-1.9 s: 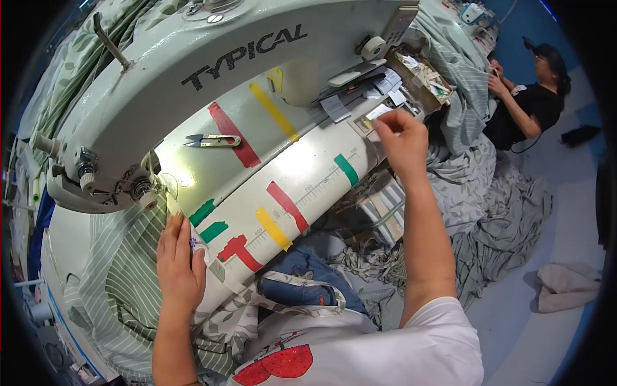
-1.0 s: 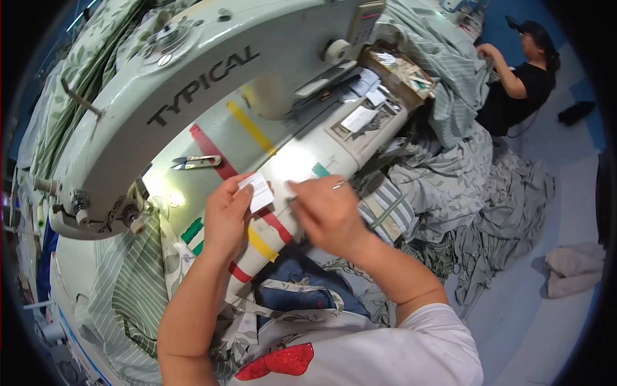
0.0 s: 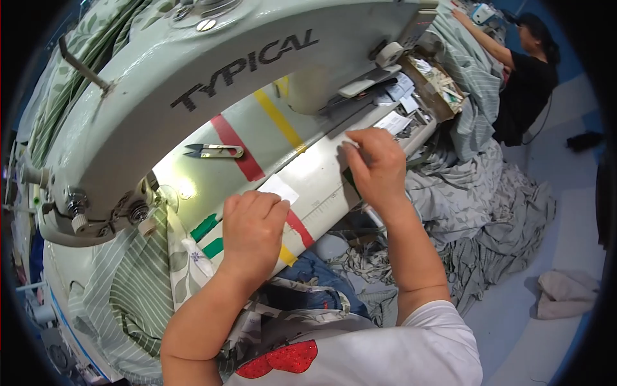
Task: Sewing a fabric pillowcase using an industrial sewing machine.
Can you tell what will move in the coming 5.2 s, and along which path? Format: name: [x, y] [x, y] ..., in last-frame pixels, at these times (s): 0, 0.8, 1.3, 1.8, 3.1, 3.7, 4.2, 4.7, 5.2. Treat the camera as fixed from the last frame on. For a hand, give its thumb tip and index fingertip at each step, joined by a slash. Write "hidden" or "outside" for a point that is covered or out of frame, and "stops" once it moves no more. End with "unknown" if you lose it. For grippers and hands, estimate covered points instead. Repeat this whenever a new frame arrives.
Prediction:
white care label: [280, 189] [290, 190] [275, 198] [275, 196] [255, 178] [262, 168] [264, 185] [266, 189] [268, 192]
blue brand label: hidden hidden [343, 165] [316, 180] [289, 174] [271, 175] [275, 201] hidden hidden
left hand: [279, 218]/[287, 207] [280, 205]/[284, 196] [270, 200]/[271, 195] [267, 191]/[262, 186] [246, 175]/[243, 169] [261, 184]/[259, 179] [259, 181]/[250, 166] [264, 189]/[270, 171] [268, 191]/[272, 184]
right hand: [352, 143]/[355, 135] [412, 86]/[417, 90] [353, 165]/[357, 178] [311, 191]/[320, 199] [297, 176]/[297, 178] [271, 183]/[268, 180] [288, 179]/[289, 173] [282, 181]/[285, 180] [279, 189]/[281, 186]

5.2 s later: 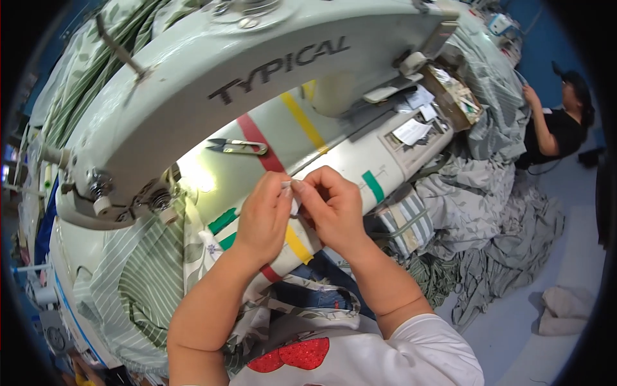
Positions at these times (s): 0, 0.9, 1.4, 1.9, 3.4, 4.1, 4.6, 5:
white care label: hidden hidden [449, 77] [468, 77] [291, 172] [302, 188] [301, 189] [275, 218]
left hand: [287, 191]/[292, 183] [287, 185]/[290, 184] [285, 184]/[289, 182] [287, 183]/[291, 182] [277, 182]/[279, 176] [282, 202]/[285, 194] [283, 201]/[282, 197] [258, 229]/[260, 217]
right hand: [299, 189]/[301, 186] [443, 82]/[446, 79] [455, 76]/[456, 75] [475, 76]/[478, 75] [300, 188]/[300, 177] [308, 193]/[311, 186] [307, 192]/[311, 187] [287, 211]/[295, 216]

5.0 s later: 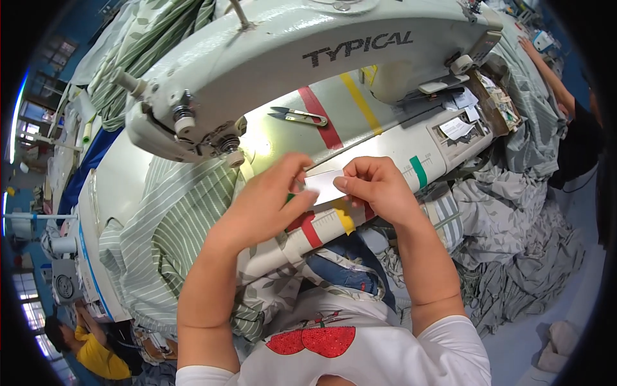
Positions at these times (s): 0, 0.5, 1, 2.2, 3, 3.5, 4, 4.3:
white care label: [325, 186] [272, 217] [240, 221] [237, 172] [247, 184] [241, 174] [237, 171] [237, 167]
green striped and floral pillowcase: [183, 227] [183, 227] [183, 227] [183, 227] [183, 212] [182, 212] [180, 210] [187, 216]
left hand: [309, 192]/[311, 183] [262, 228]/[269, 214] [249, 226]/[248, 214] [230, 188]/[231, 174] [244, 202]/[245, 189] [237, 190]/[238, 178] [235, 185]/[238, 175] [234, 183]/[236, 169]
right hand: [337, 181]/[343, 188] [282, 209]/[291, 212] [274, 230]/[266, 222] [279, 247]/[271, 236] [281, 249]/[272, 236] [281, 249]/[272, 236] [274, 222]/[263, 207] [283, 209]/[272, 196]

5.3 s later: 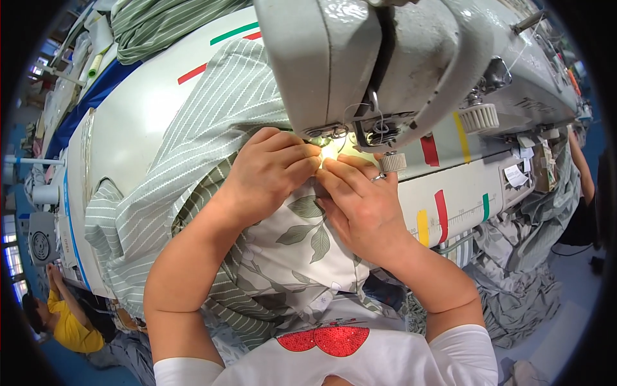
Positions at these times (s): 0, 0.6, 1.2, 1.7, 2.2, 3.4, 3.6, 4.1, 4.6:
white care label: [328, 154] [312, 167] [312, 167] [312, 167] hidden hidden hidden hidden hidden
green striped and floral pillowcase: [231, 188] [232, 206] [221, 217] [220, 220] [233, 230] [228, 211] [226, 206] [224, 194] [228, 187]
left hand: [304, 176]/[313, 163] [218, 177]/[209, 145] [198, 182]/[190, 178] [179, 194]/[175, 188] [331, 306]/[351, 288] [309, 190]/[321, 166] [312, 198]/[325, 169] [309, 195]/[323, 162] [303, 183]/[321, 161]
right hand: [328, 204]/[324, 174] [320, 195]/[317, 173] [319, 192]/[316, 172] [315, 191]/[314, 172] [333, 191]/[324, 177] [366, 241]/[350, 235] [366, 242]/[351, 235] [361, 240]/[347, 231] [352, 230]/[337, 219]

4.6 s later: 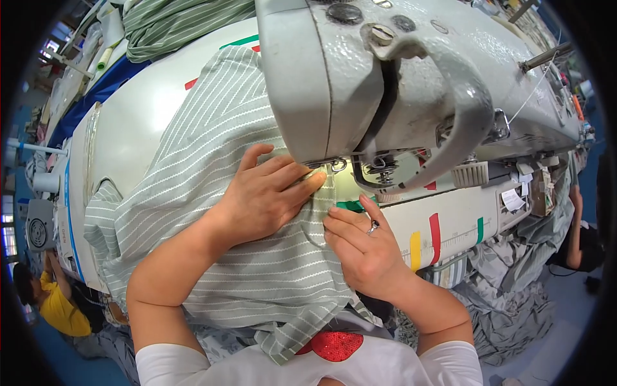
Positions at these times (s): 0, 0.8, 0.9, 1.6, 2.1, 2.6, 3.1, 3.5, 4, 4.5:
green striped and floral pillowcase: [227, 198] [240, 229] [237, 231] [232, 257] [215, 280] [221, 268] [220, 278] [227, 304] [228, 277] [224, 275]
left hand: [300, 198]/[319, 178] [222, 256]/[209, 219] [197, 269]/[176, 239] [262, 334]/[259, 320] [66, 247]/[52, 228] [309, 329]/[314, 319] [317, 337]/[330, 329] [331, 355]/[339, 352] [328, 341]/[329, 340] [332, 344]/[336, 343]
right hand: [345, 247]/[330, 236] [368, 289]/[368, 283] [367, 303]/[370, 297] [333, 297]/[332, 293] [322, 319]/[319, 323] [344, 324]/[335, 324] [366, 353]/[375, 339] outside [339, 375]/[334, 376] [367, 337]/[371, 325]

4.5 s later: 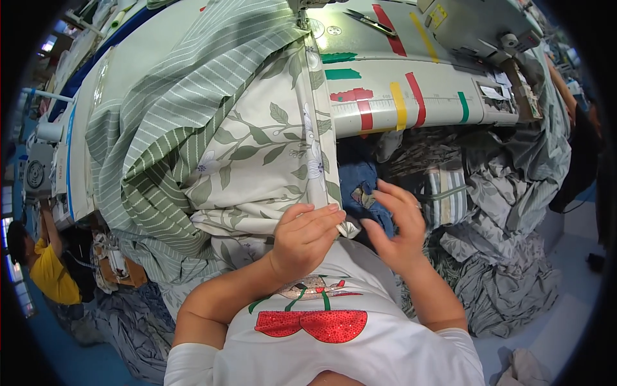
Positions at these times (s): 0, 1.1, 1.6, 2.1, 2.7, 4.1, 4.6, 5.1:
green striped and floral pillowcase: [217, 135] [223, 118] [231, 131] [237, 133] [242, 117] [249, 78] [243, 83] [217, 101]
left hand: [331, 234]/[334, 231] [251, 247]/[219, 243] [345, 259]/[328, 255] [160, 118]/[140, 115] [240, 34]/[232, 16] outside [237, 26]/outside [151, 226]/[116, 229]
right hand: [371, 219]/[373, 202] [346, 206]/[335, 197] [347, 215]/[343, 203] [353, 212]/[349, 208] [349, 212]/[339, 206] [338, 118]/[333, 112] [390, 61]/[385, 38] [339, 203]/[339, 177]

